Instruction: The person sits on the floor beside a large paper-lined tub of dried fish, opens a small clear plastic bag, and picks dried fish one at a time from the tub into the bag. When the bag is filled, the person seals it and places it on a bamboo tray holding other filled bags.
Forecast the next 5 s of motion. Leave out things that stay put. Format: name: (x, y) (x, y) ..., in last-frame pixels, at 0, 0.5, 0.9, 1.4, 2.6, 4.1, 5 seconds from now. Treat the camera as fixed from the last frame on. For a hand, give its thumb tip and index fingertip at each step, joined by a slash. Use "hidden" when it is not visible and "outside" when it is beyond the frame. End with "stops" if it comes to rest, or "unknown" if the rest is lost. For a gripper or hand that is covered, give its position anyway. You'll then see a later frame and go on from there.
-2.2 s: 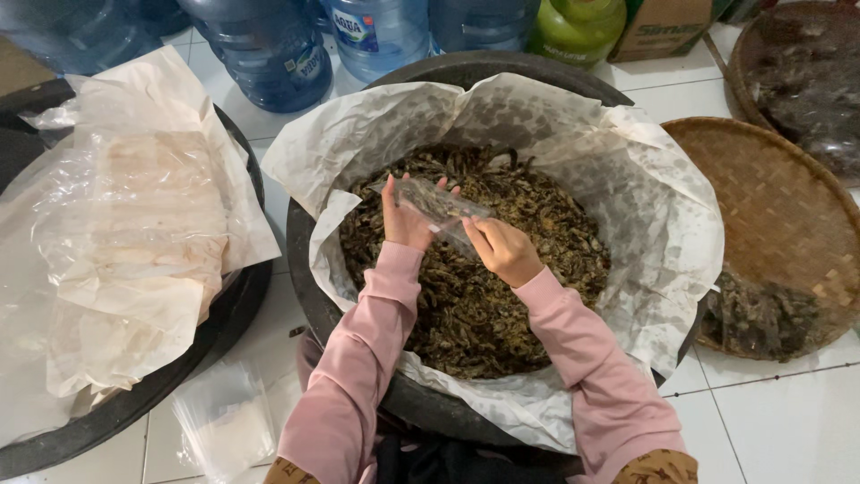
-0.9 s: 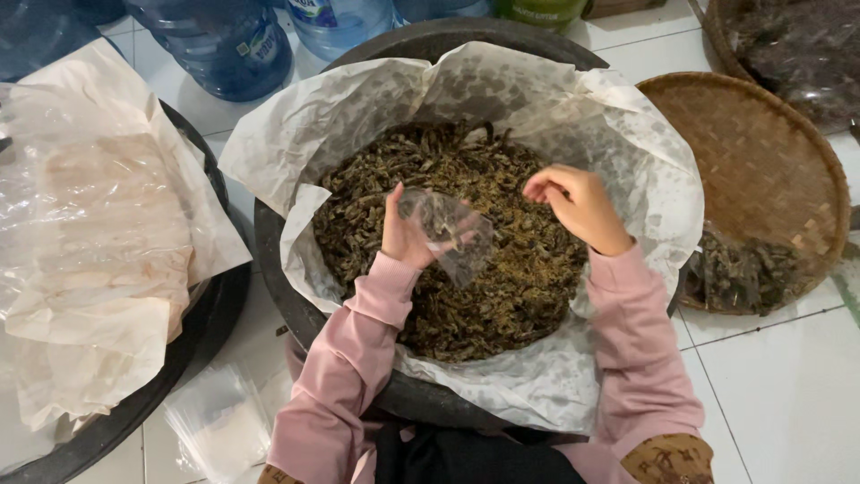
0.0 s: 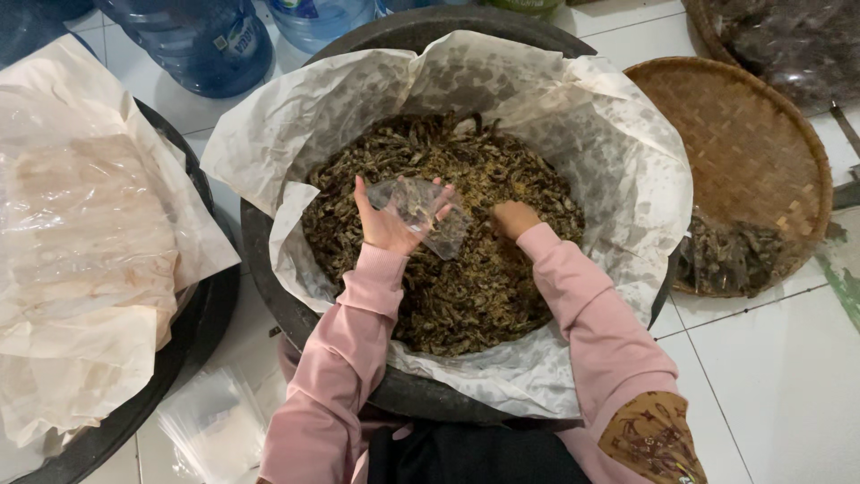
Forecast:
small clear plastic bag: (419, 212) (416, 206) (414, 202) (424, 198) (424, 209) (407, 186) (430, 200)
small dried fish: hidden (504, 211) (487, 186) (435, 203) hidden hidden hidden
left hand: (355, 177)/(406, 175) (351, 177)/(415, 170) (351, 182)/(410, 173) (358, 172)/(415, 166) (373, 182)/(423, 174) (337, 184)/(392, 162) (392, 188)/(445, 173)
right hand: (488, 226)/(489, 220) (508, 209)/(512, 203) (511, 187)/(518, 185) (457, 219)/(450, 205) (459, 230)/(448, 222) (520, 170)/(520, 157) (440, 233)/(436, 219)

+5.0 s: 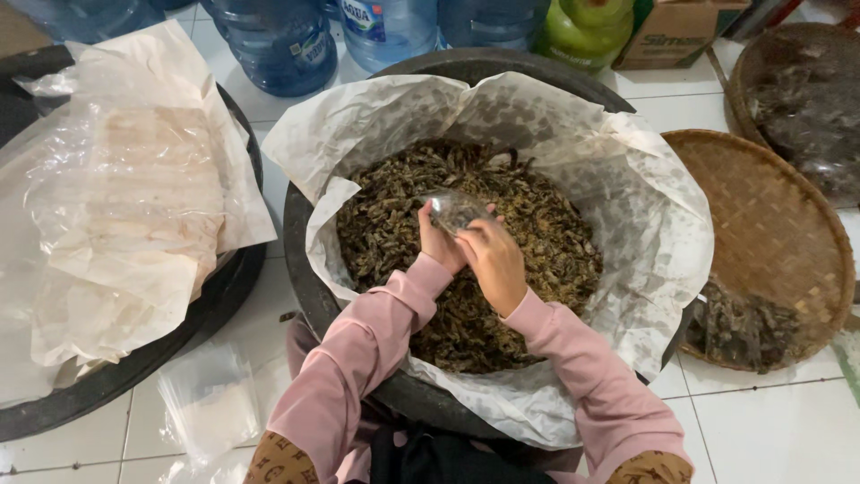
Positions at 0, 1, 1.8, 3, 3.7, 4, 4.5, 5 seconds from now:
small clear plastic bag: (457, 215) (451, 220) (444, 213) (428, 190) (406, 190) (401, 189) (387, 188) (407, 189)
left hand: (423, 199)/(475, 194) (407, 190)/(465, 177) (398, 185)/(457, 172) (394, 179)/(446, 168) (354, 176)/(410, 153) (342, 177)/(402, 148) (329, 184)/(384, 150) (349, 178)/(400, 151)
right hand: (462, 246)/(461, 232) (503, 249)/(501, 229) (491, 204)/(505, 192) (436, 221)/(438, 206) (476, 196)/(464, 198) (443, 206)/(448, 203) (435, 203)/(436, 196) (527, 217)/(527, 210)

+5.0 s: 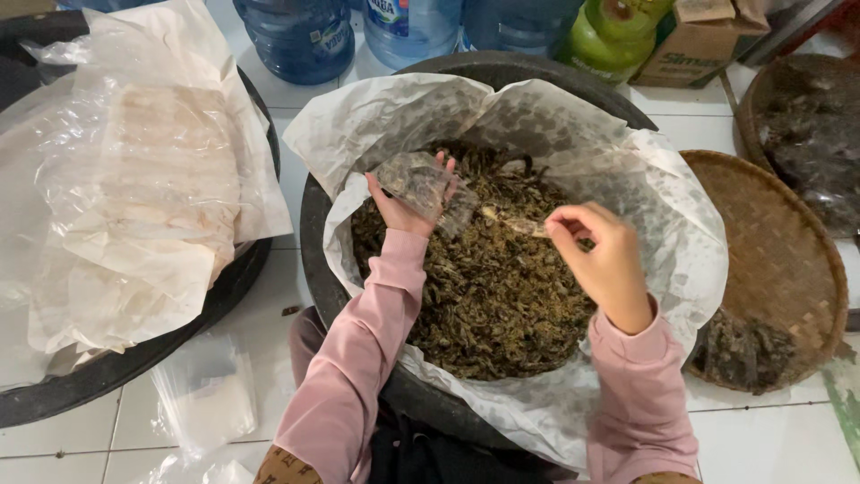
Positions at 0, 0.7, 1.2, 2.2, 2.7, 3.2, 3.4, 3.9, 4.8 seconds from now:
small clear plastic bag: (422, 188) (430, 182) (434, 185) (436, 192) (435, 189) (475, 209) (461, 202) (466, 203) (461, 197)
long pale dried fish: hidden hidden hidden hidden hidden (523, 262) (525, 252) (474, 216) (459, 202)
left hand: (364, 174)/(416, 149) (390, 171)/(442, 156) (389, 165)/(448, 153) (375, 161)/(449, 150) (375, 162)/(445, 149) (423, 176)/(486, 175) (408, 172)/(471, 163) (429, 177)/(485, 174) (432, 181)/(483, 171)
right hand: (549, 228)/(550, 221) (454, 190)/(460, 181) (476, 213)/(460, 190) (437, 262)/(423, 241) (485, 254)/(468, 226) (537, 276)/(558, 259) (540, 266)/(562, 248) (472, 236)/(495, 222) (462, 229)/(472, 216)

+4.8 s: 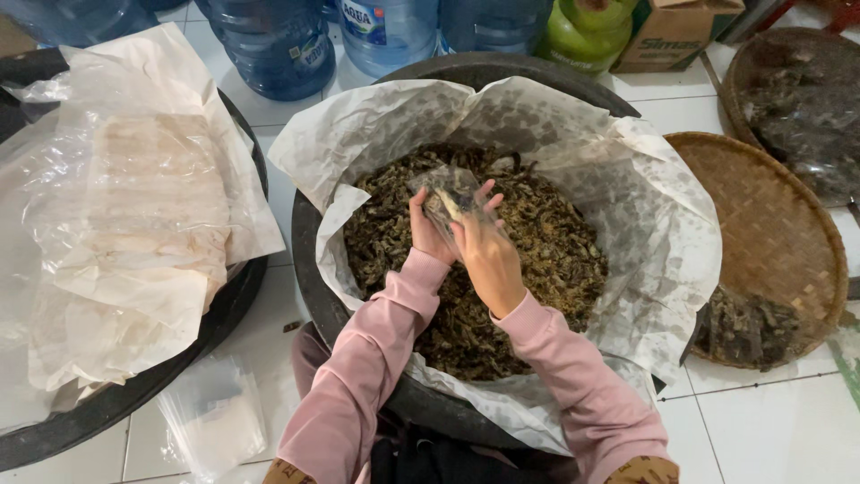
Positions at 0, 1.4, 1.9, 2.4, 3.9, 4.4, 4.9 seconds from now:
small clear plastic bag: (451, 200) (438, 213) (437, 213) (436, 213) (431, 204) (432, 198) (431, 191)
long pale dried fish: (450, 206) (425, 215) (420, 211) (419, 209) (427, 206) (438, 206) (431, 198)
left hand: (422, 187)/(472, 173) (419, 181)/(426, 181) (414, 180)/(416, 184) (410, 181)/(423, 178) (417, 179)/(421, 178) (428, 180)/(442, 180) (421, 175)/(437, 174)
right hand: (455, 233)/(464, 219) (502, 259)/(489, 256) (426, 262)/(411, 250) (478, 262)/(477, 262) (457, 219)/(452, 210) (467, 217)/(460, 200) (471, 216)/(454, 201)

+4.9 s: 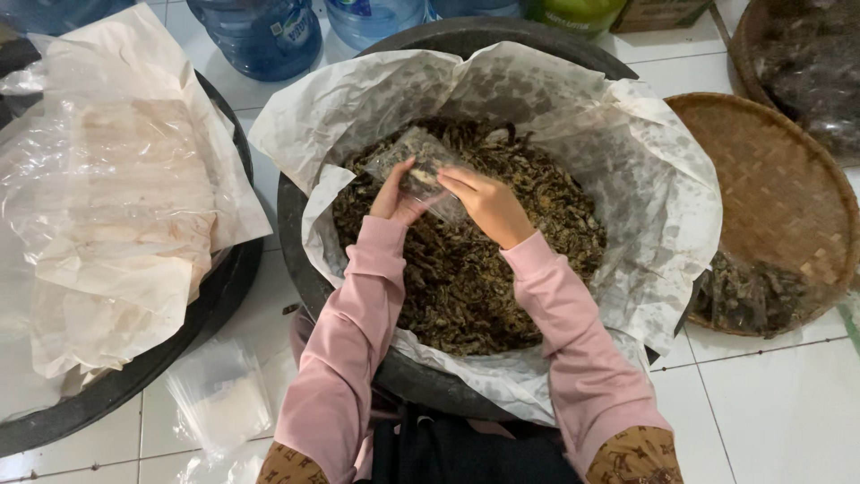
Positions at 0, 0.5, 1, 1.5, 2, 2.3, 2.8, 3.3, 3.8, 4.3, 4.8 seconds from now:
small clear plastic bag: (421, 169) (414, 163) (418, 163) (414, 155) (412, 155) (405, 153) (422, 157) (433, 170) (428, 172) (426, 168) (422, 163)
long pale dried fish: (422, 176) (401, 166) hidden hidden hidden hidden hidden hidden hidden hidden hidden
small dried fish: hidden hidden hidden hidden (505, 142) (454, 174) (455, 165) hidden hidden hidden hidden
left hand: (410, 153)/(427, 152) (381, 145)/(407, 140) (395, 147)/(413, 140) (376, 138)/(397, 131) (369, 140)/(397, 131) (351, 144)/(384, 125) (387, 143)/(413, 136) (413, 152)/(432, 147) (412, 154)/(433, 151) (416, 155)/(435, 151) (394, 145)/(423, 141)
right hand: (462, 193)/(443, 178) (432, 208)/(433, 201) (418, 217)/(417, 178) (429, 223)/(438, 216) (516, 156)/(513, 152) (465, 181)/(465, 176) (470, 181)/(477, 170) (482, 183)/(477, 169) (477, 185)/(479, 169) (478, 195)/(472, 160) (477, 180)/(478, 171)

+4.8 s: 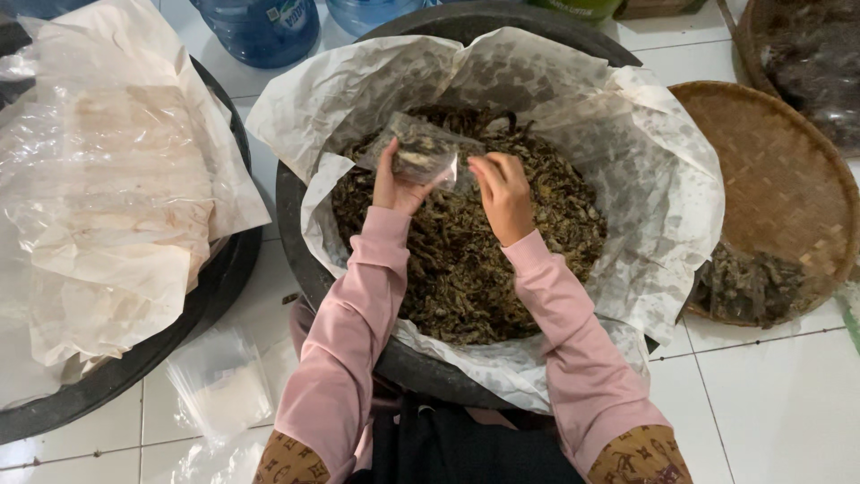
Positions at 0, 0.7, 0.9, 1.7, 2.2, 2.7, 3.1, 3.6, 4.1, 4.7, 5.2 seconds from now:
small clear plastic bag: (422, 152) (410, 148) (412, 149) (428, 152) (434, 158) (427, 158) (403, 146) (411, 148) (416, 150) (457, 169) (448, 165)
left hand: (393, 134)/(422, 129) (370, 136)/(398, 129) (372, 134)/(401, 126) (402, 141)/(425, 137) (412, 144)/(432, 142) (402, 138)/(423, 134) (366, 132)/(385, 123) (379, 135)/(398, 126) (386, 139)/(404, 132) (438, 160)/(458, 160) (431, 158)/(449, 157)
right hand: (477, 170)/(478, 160) (444, 251)/(444, 249) (487, 208)/(478, 195) (464, 190)/(467, 181) (451, 200)/(456, 183) (449, 205)/(443, 185) (474, 212)/(471, 200) (445, 235)/(425, 217) (498, 164)/(504, 159) (491, 167)/(507, 167) (497, 174)/(487, 145)

